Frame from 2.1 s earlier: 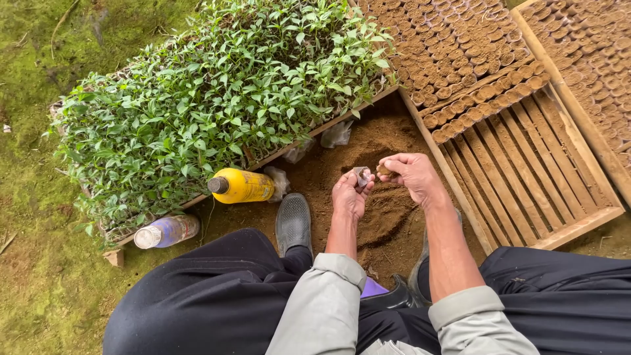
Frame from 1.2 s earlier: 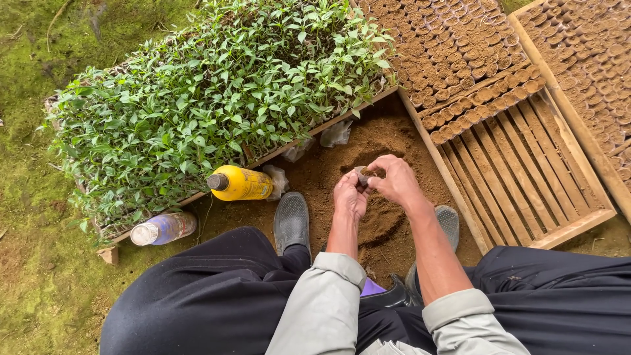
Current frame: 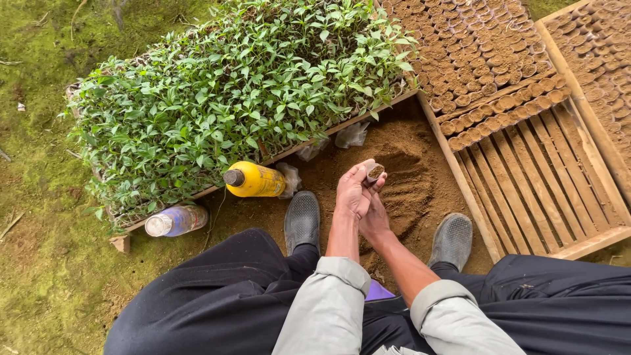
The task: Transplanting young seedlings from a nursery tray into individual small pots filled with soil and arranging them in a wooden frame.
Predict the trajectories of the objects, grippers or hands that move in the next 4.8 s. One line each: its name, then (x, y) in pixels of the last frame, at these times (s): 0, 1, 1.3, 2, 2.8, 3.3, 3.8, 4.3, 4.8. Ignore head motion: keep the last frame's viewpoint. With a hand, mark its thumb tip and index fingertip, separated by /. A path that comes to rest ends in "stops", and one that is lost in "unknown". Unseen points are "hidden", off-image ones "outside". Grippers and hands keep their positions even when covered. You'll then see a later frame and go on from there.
small clear plastic seedling bag: (374, 174) (370, 174) (370, 173) (372, 175) (374, 182) (370, 181) (361, 175) (365, 174) (367, 177)
right hand: (353, 208)/(357, 182) (385, 166)/(383, 163) (380, 170)/(378, 166) (383, 176)/(376, 171) (379, 182)/(375, 183) (379, 188)/(370, 184) (384, 187)/(391, 177) (356, 216)/(357, 215) (390, 172)/(388, 167)

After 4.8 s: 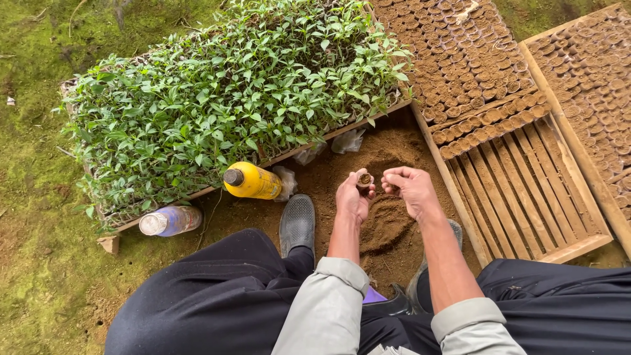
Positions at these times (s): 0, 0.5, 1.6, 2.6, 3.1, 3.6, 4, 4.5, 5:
small clear plastic seedling bag: (364, 181) (368, 182) (368, 183) (367, 179) (371, 182) (372, 181) (373, 180) (376, 183) (377, 184)
left hand: (350, 171)/(362, 170) (357, 172)/(365, 170) (362, 171)/(368, 169) (356, 169)/(365, 167) (360, 169)/(368, 169) (364, 169)/(369, 168) (362, 169)/(370, 168) (366, 169)/(376, 168) (369, 171)/(376, 168)
right hand: (388, 177)/(386, 172) (380, 180)/(374, 172) (381, 184)/(371, 176) (371, 219)/(372, 212) (386, 173)/(383, 168) (384, 180)/(374, 171) (382, 167)/(386, 163) (381, 166)/(390, 165) (379, 175)/(388, 173)

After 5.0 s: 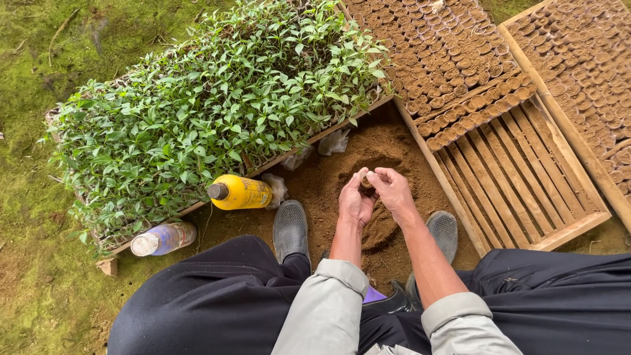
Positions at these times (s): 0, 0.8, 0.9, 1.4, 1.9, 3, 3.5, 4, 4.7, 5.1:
small clear plastic seedling bag: (367, 183) (359, 180) (357, 180) (361, 180) (362, 181) (361, 181) (363, 183) (361, 183) (363, 187) (392, 187)
left hand: (357, 171)/(364, 167) (344, 172)/(352, 166) (342, 172)/(350, 166) (347, 171)/(353, 164) (352, 170)/(359, 163) (347, 174)/(355, 167) (348, 173)/(357, 167) (349, 175)/(356, 169) (348, 173)/(361, 174) (388, 165)/(393, 168)
right hand: (367, 174)/(377, 171) (363, 220)/(364, 217) (373, 200)/(369, 198) (373, 170)/(371, 167) (360, 172)/(369, 169) (365, 181)/(370, 189) (372, 166)/(375, 174) (358, 181)/(367, 176) (363, 187)/(364, 183) (392, 174)/(394, 169)

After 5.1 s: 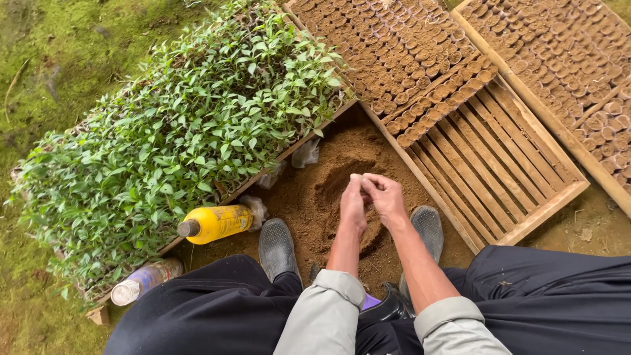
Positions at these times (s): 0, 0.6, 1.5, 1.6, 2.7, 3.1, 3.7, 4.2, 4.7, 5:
small clear plastic seedling bag: (364, 192) (423, 150) (415, 149) (415, 149) (411, 153) stops
small clear plastic seedling bag: hidden hidden hidden hidden hidden (306, 155) (314, 159) (328, 179) (336, 183) (338, 178)
left hand: (356, 171)/(364, 172) (404, 176)/(401, 179) (393, 175)/(388, 178) (391, 175)/(386, 179) (316, 195)/(322, 195) (308, 194)/(313, 193) (308, 185)/(311, 185) (326, 183)/(328, 185) (333, 186)/(330, 185) (332, 186)/(333, 177)
right hand: (362, 179)/(364, 173) (424, 145)/(427, 141) (410, 145)/(414, 141) (410, 145)/(415, 141) (329, 168)/(331, 171) (308, 149)/(317, 148) (322, 158)/(321, 156) (332, 171)/(336, 178) (338, 182)/(340, 181) (340, 181)/(343, 180)

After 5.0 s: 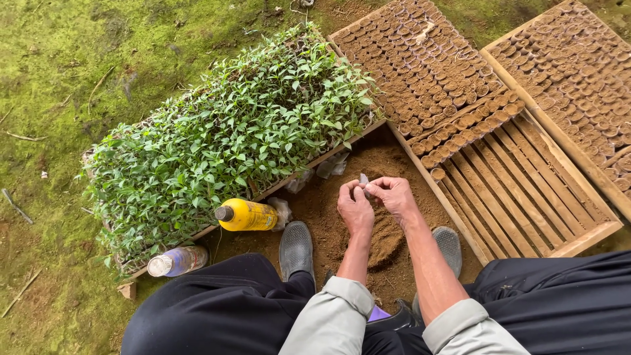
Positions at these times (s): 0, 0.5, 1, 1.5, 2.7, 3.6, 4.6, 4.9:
small clear plastic seedling bag: (364, 183) (364, 184) (365, 184) (367, 187) (357, 188) (346, 194) stops
left hand: (357, 190)/(359, 183) (367, 192)/(363, 182) (365, 191)/(361, 189) (368, 192)/(369, 191) (359, 195)/(361, 195) (343, 200)/(344, 199) stops
right hand: (365, 187)/(367, 187) (366, 183)/(367, 188) (368, 182)/(368, 188) (369, 185)/(369, 190) (363, 191)/(363, 190) (367, 196)/(377, 182) (352, 194)/(350, 190) (353, 192)/(349, 187)

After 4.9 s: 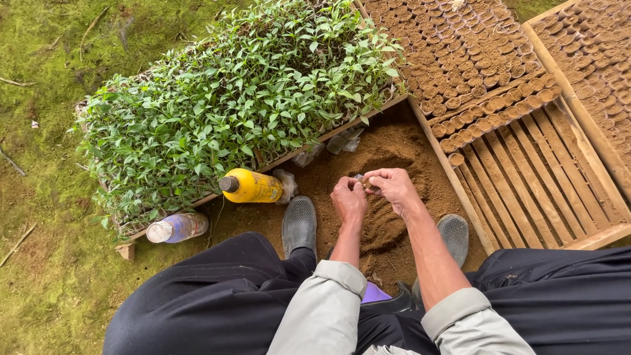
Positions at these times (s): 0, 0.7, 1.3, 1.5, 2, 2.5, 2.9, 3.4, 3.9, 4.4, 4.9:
small clear plastic seedling bag: (359, 181) (360, 183) (366, 185) (365, 186) (377, 183) (374, 178) (370, 184) stops
left hand: (358, 186)/(360, 185) (362, 188)/(364, 186) (365, 188)/(366, 186) (363, 186)/(364, 184) (365, 184)/(367, 188) (371, 177)/(370, 174) (363, 177)/(364, 171) (359, 178)/(357, 173) stops
right hand: (370, 180)/(366, 174) (368, 181)/(365, 175) (382, 192)/(374, 184) (374, 195)/(369, 191) (380, 186)/(378, 185) (378, 193)/(377, 191) (378, 185)/(371, 177) (372, 190)/(366, 185) (377, 186)/(371, 182) (375, 191)/(369, 175) (371, 193)/(370, 192)

